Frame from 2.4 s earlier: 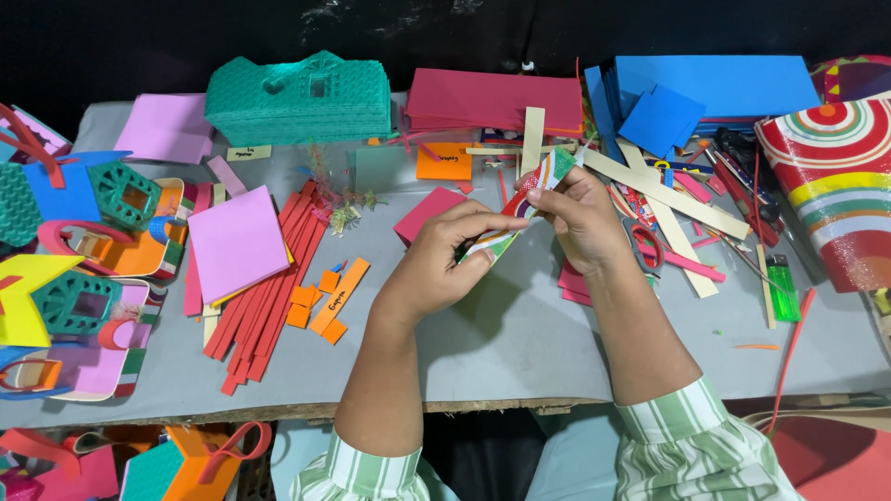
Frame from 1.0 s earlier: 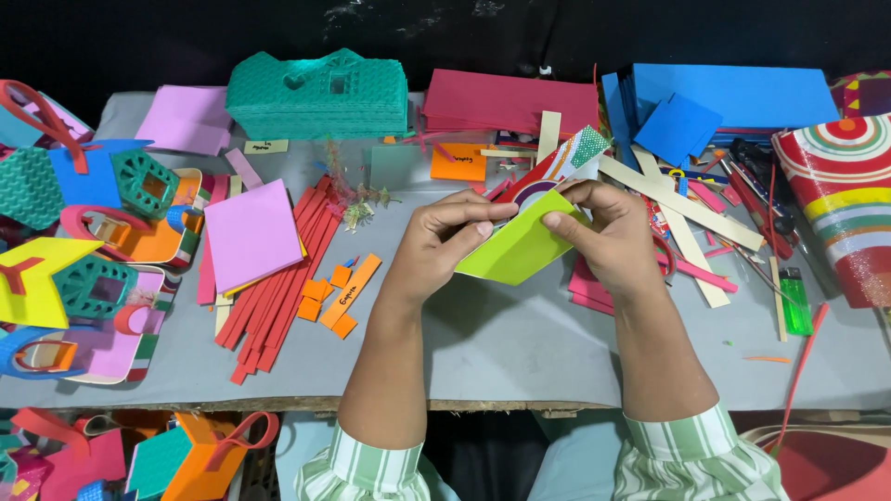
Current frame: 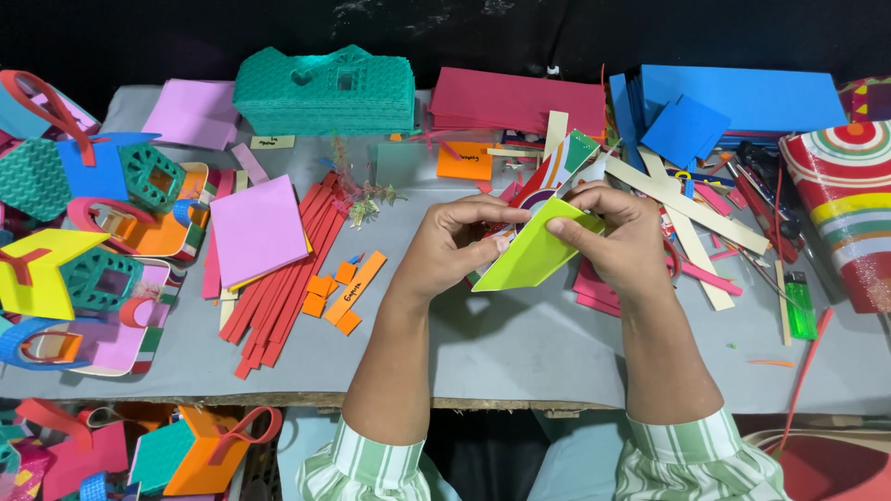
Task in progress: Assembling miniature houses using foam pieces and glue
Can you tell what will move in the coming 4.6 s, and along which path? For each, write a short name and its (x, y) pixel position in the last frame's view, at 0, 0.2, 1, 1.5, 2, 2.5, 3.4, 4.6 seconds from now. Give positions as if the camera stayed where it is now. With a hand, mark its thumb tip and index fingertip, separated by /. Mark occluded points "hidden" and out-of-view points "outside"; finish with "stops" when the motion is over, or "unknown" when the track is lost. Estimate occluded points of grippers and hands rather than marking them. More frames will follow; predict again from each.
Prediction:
teal foam house with pink roof, lime base and patterned rim: (536, 227) (536, 227) (536, 227) (542, 212) (556, 223) (555, 223) (509, 217) (512, 221)
small white glue bottle: hidden hidden hidden hidden (592, 171) (592, 171) (592, 171) (615, 161)
left hand: (506, 248)/(524, 216) (506, 250)/(523, 219) (501, 251)/(520, 222) (512, 247)/(516, 190) (507, 269)/(519, 247) (515, 267)/(517, 244) (505, 244)/(501, 241) (502, 242)/(504, 230)
right hand: (547, 226)/(562, 220) (544, 229)/(558, 222) (544, 231)/(559, 224) (549, 229)/(561, 219) (606, 221)/(600, 165) (615, 221)/(599, 180) (554, 219)/(543, 181) (605, 166)/(604, 158)

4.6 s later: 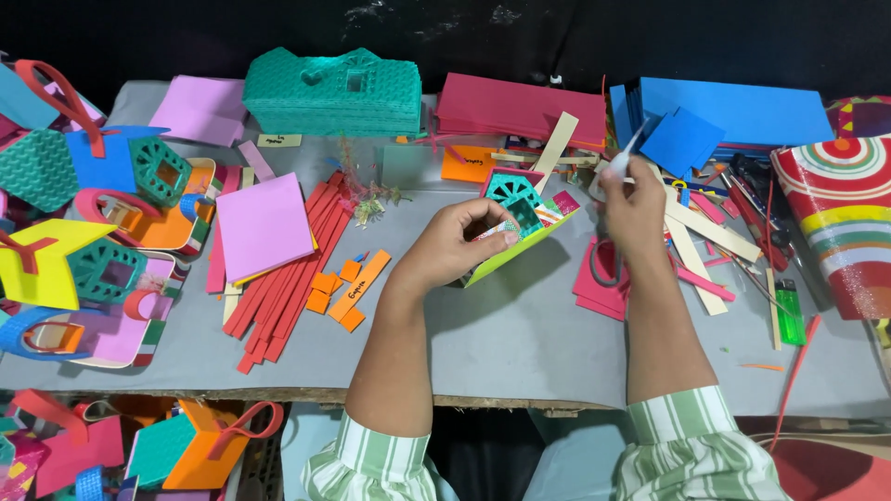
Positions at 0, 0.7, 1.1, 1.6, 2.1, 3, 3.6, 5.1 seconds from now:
small white glue bottle: (617, 166) (609, 207) (589, 216) (577, 224) (578, 228) (584, 226) (601, 217) (602, 218)
left hand: (508, 241)/(510, 229) (478, 265)/(481, 250) (484, 267)/(477, 257) stops
right hand: (607, 170)/(607, 162) (595, 219)/(594, 192) (585, 216)/(569, 205) (563, 229)/(555, 217) (567, 232)/(559, 220) (575, 230)/(568, 216) (595, 219)/(590, 205) (595, 220)/(590, 208)

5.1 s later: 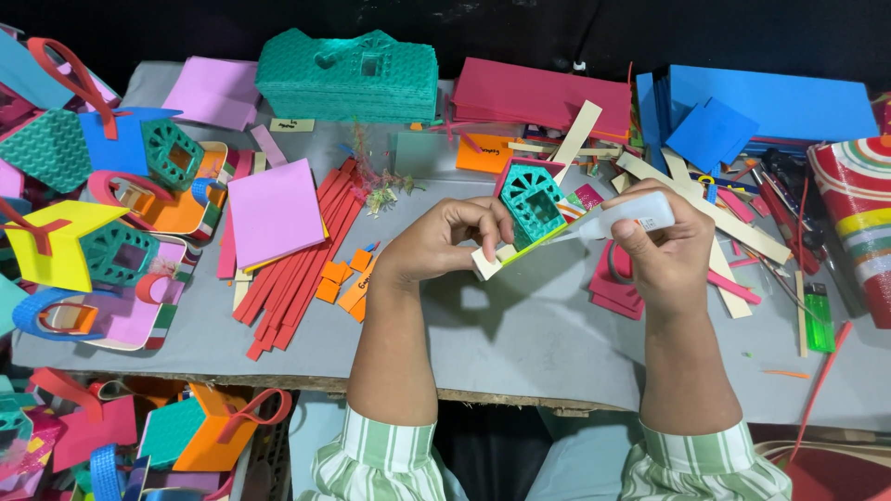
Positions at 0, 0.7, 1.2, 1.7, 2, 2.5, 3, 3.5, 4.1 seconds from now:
small white glue bottle: (626, 216) (630, 164) (615, 175) (620, 172) stops
left hand: (504, 266)/(497, 257) (504, 259)/(504, 247) (509, 259)/(508, 248) (517, 256)/(513, 244) (518, 250)/(515, 239) (509, 247)/(515, 234) (514, 251)/(518, 238) (511, 249)/(515, 232) (511, 245)/(516, 227)
right hand: (618, 218)/(613, 204) (622, 169)/(649, 143) (593, 191)/(641, 134) (577, 207)/(578, 185) (557, 222)/(559, 201) (555, 220)/(557, 200) (557, 217)/(557, 201) (558, 220)/(544, 227) (560, 219)/(541, 229)

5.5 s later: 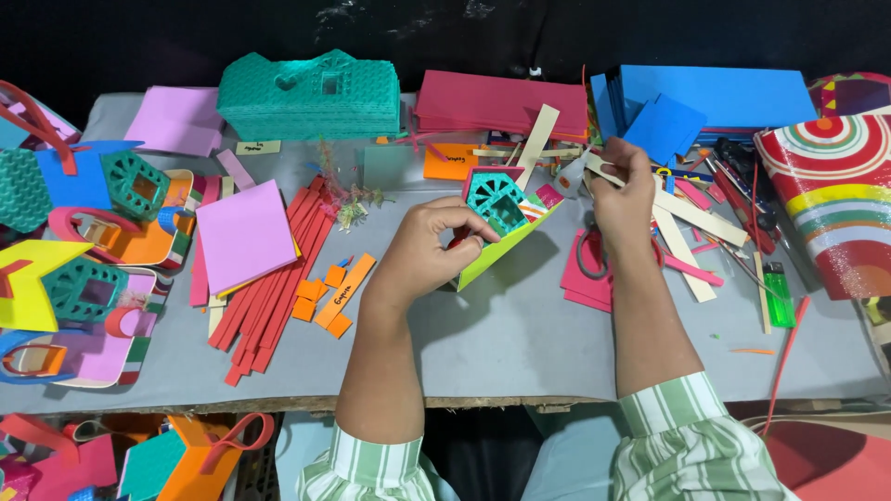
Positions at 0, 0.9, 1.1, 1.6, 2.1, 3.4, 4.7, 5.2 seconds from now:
small white glue bottle: (572, 175) (608, 184) (611, 186) (618, 183) (598, 171) (581, 169) stops
left hand: (474, 244)/(496, 239) (496, 246)/(504, 221) (494, 242)/(498, 219) (496, 238)/(494, 218) (501, 241)/(502, 213) (488, 217)/(474, 165) (443, 193)/(432, 187) (451, 193)/(438, 185)
right hand: (596, 186)/(609, 142) (603, 179)/(605, 163) (597, 190)/(605, 171) (599, 192)/(603, 169) (596, 166)/(613, 150) (525, 248)/(521, 224) (583, 210)/(565, 184) (627, 148)/(621, 144)

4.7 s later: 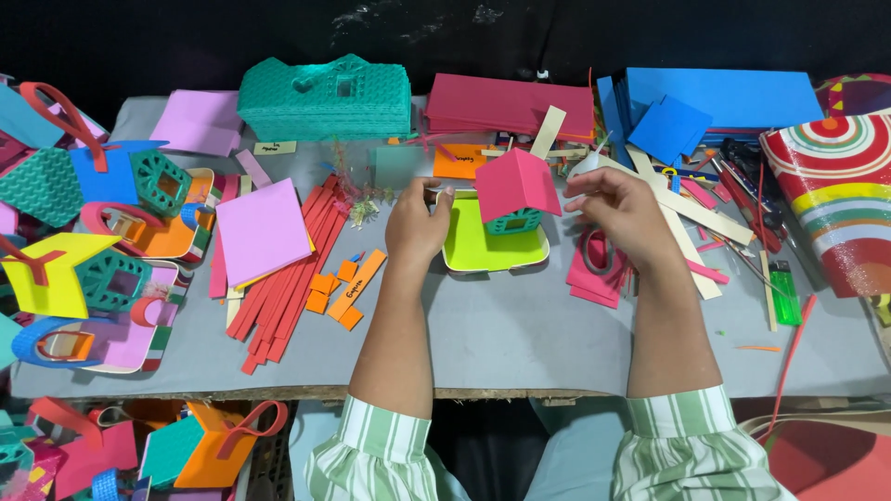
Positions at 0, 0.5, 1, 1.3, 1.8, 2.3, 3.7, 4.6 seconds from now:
long blue foam strip: (611, 121) (611, 121) (604, 112) (600, 112) (689, 61) (471, 189) (529, 196) (535, 188)
left hand: (448, 192)/(438, 187) (456, 192)/(443, 185) (455, 213)/(445, 187) (448, 216)/(445, 187) (440, 175)/(423, 158) (462, 177)/(464, 170) (536, 231)/(541, 196) (521, 212)/(517, 189)
right hand: (584, 209)/(566, 183) (630, 150)/(624, 146) (626, 150)/(638, 152) (623, 146)/(624, 146) (686, 86)/(685, 103) (517, 225)/(501, 203) (566, 193)/(582, 167) (570, 191)/(593, 162)

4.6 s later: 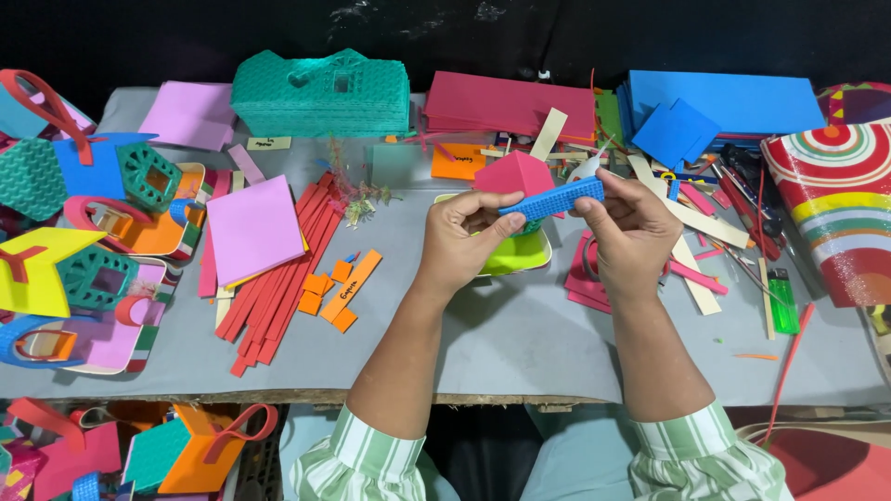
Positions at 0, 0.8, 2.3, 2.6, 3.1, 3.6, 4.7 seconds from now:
long blue foam strip: (551, 202) (538, 215) (433, 161) (435, 162) (434, 160) (434, 162) (482, 194)
thin red foam strip: hidden hidden hidden hidden (670, 185) (652, 218) (567, 229)
left hand: (524, 218)/(520, 194) (509, 220)/(501, 204) (426, 166)/(426, 144) (428, 167)/(426, 144) (427, 166)/(425, 143) (427, 167)/(427, 144) (479, 190)/(484, 174)
right hand: (574, 197)/(597, 168) (565, 221)/(578, 204) (640, 220)/(644, 210) (634, 218)/(641, 212) (665, 182)/(665, 176) (662, 187)/(664, 175) (571, 231)/(570, 222)

